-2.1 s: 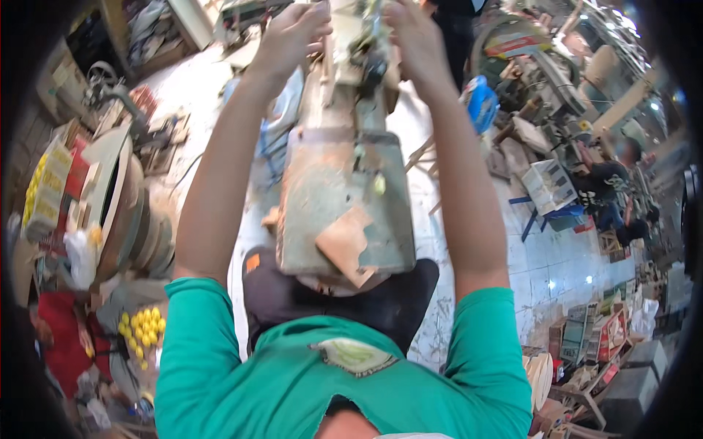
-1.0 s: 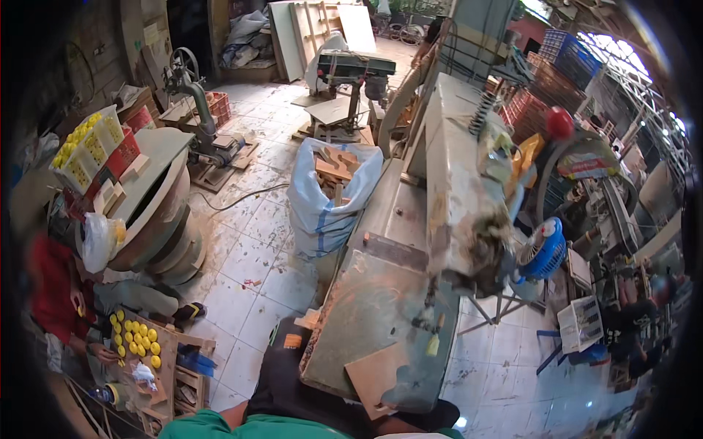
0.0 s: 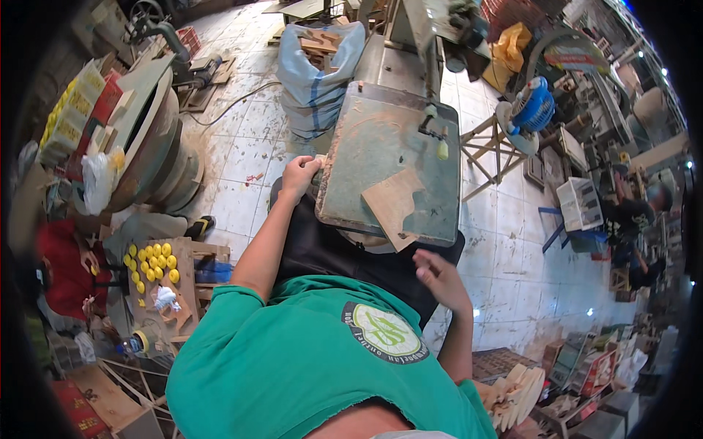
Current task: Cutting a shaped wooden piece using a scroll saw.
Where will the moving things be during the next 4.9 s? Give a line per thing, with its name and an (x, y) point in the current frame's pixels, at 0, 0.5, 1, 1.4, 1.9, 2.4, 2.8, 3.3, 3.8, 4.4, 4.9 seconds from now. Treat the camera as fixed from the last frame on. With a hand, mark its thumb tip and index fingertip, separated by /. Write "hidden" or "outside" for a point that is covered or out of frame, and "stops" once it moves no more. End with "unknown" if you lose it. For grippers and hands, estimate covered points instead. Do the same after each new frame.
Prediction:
shaped flat wooden piece: (392, 203) (392, 203) (392, 202) (386, 192) (316, 181) (330, 166) (389, 207) (388, 175) (390, 168) (392, 163) (391, 162)
left hand: (320, 161)/(313, 161) (310, 158)/(308, 161) (350, 190)/(337, 172) (368, 225)/(372, 176) (304, 203)/(306, 176) (313, 177)/(332, 168) (370, 244)/(385, 195) (363, 212)/(376, 163) (363, 201)/(385, 155) (371, 198)/(387, 153) (372, 196)/(388, 153)
right hand: (418, 269)/(418, 252) (435, 210)/(435, 205) (391, 198)/(400, 176) (387, 226)/(403, 197) (351, 199)/(386, 172) (376, 215)/(392, 186) (393, 233)/(404, 206) (395, 206)/(407, 178) (396, 201)/(410, 174) (400, 195)/(411, 169) (402, 195)/(412, 169)

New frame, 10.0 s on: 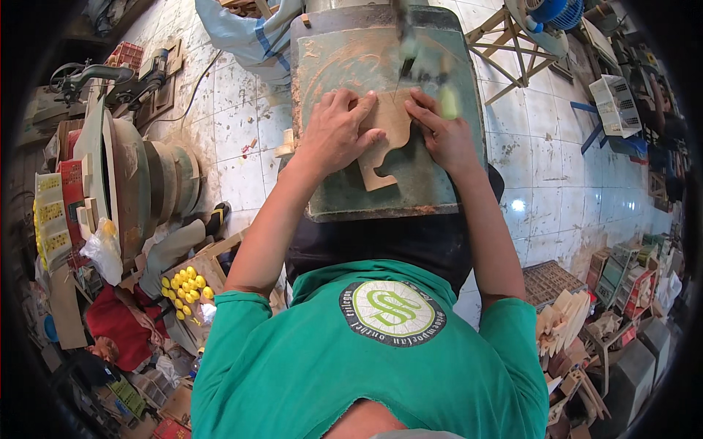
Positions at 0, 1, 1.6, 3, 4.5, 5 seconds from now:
shaped flat wooden piece: (387, 123) (391, 123) (399, 120) (403, 105) (400, 97) (400, 95)
left hand: (380, 134)/(373, 93) (370, 121)/(371, 99) (379, 129)/(394, 85) (393, 128)/(376, 89) (378, 114)/(369, 94) (378, 114)/(367, 95)
right hand: (422, 123)/(408, 103) (382, 162)/(415, 107) (407, 165)/(416, 106) (402, 146)/(419, 98) (404, 124)/(406, 76) (404, 124)/(403, 78)

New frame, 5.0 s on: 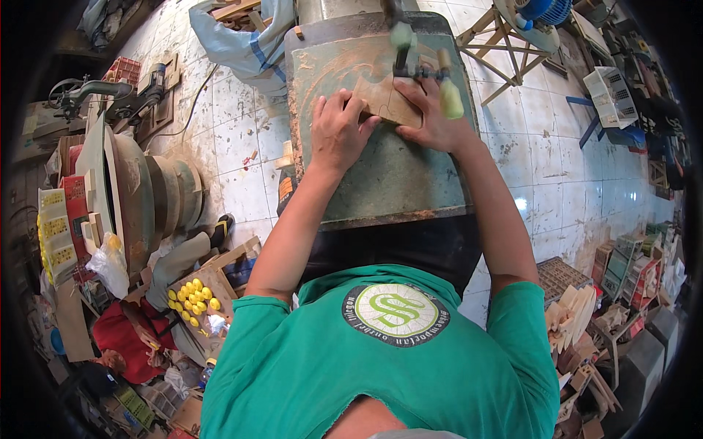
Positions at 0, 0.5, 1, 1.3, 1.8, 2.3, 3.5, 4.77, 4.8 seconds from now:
shaped flat wooden piece: (395, 102) (394, 99) (396, 95) (392, 95) (393, 93) (393, 91) (388, 85) (457, 165) (453, 164)
left hand: (375, 122)/(364, 104) (376, 121)/(362, 106) (378, 121)/(362, 107) (376, 120)/(360, 106) (376, 118)/(360, 108) (376, 117)/(359, 106) (374, 112)/(357, 105) (396, 177)/(383, 176) (381, 170)/(369, 172)
right hand: (401, 130)/(398, 84) (404, 125)/(396, 84) (405, 126)/(397, 81) (406, 125)/(394, 80) (405, 121)/(390, 77) (406, 117)/(387, 77) (403, 113)/(384, 77) (440, 198)/(474, 162) (437, 202)/(470, 163)

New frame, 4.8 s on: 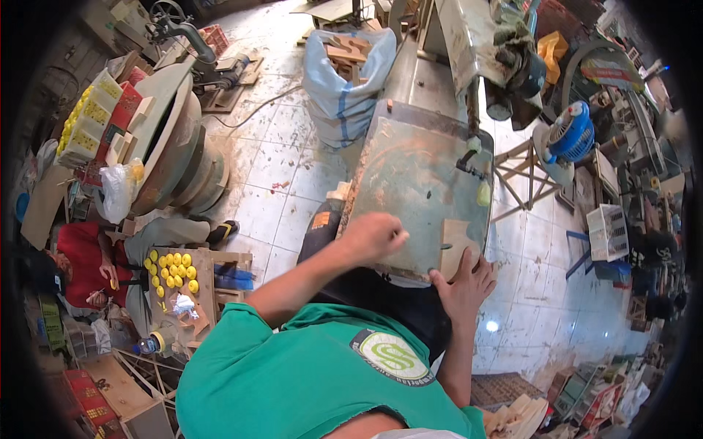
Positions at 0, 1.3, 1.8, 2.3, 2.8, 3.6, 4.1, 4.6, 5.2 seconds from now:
shaped flat wooden piece: (457, 247) (415, 248) (416, 249) (412, 250) (416, 230) (420, 216) stops
left hand: (404, 232)/(393, 231) (404, 277)/(406, 233) (400, 279)/(407, 265) (387, 304)/(396, 291) (402, 261)/(401, 204) unknown
right hand: (435, 274)/(471, 250) (416, 277)/(418, 248) (413, 281)/(427, 244) (414, 280)/(427, 242) (422, 254)/(433, 211) (427, 238)/(433, 193) stops

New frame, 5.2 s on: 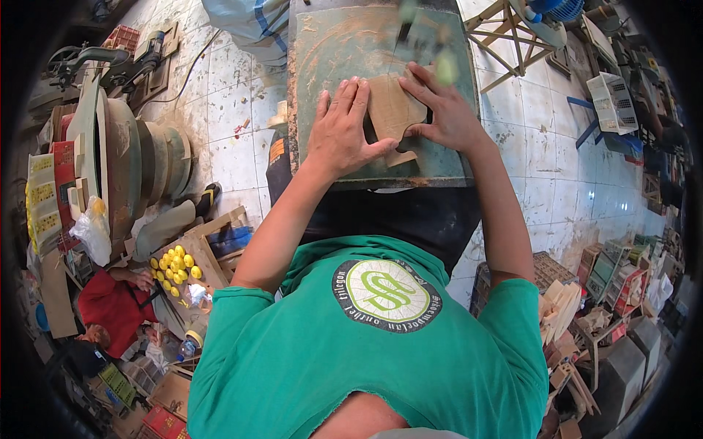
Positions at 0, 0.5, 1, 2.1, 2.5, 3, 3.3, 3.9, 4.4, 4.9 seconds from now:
shaped flat wooden piece: (391, 109) (391, 108) (391, 108) (390, 105) (390, 104) (390, 100) (389, 98) (389, 95) stops
right hand: (407, 131)/(401, 78) (407, 129)/(402, 77) (409, 130)/(402, 78) (409, 128)/(402, 77) (408, 126)/(402, 76) (408, 122)/(403, 73) (407, 123)/(402, 73) (406, 116)/(404, 69) stops

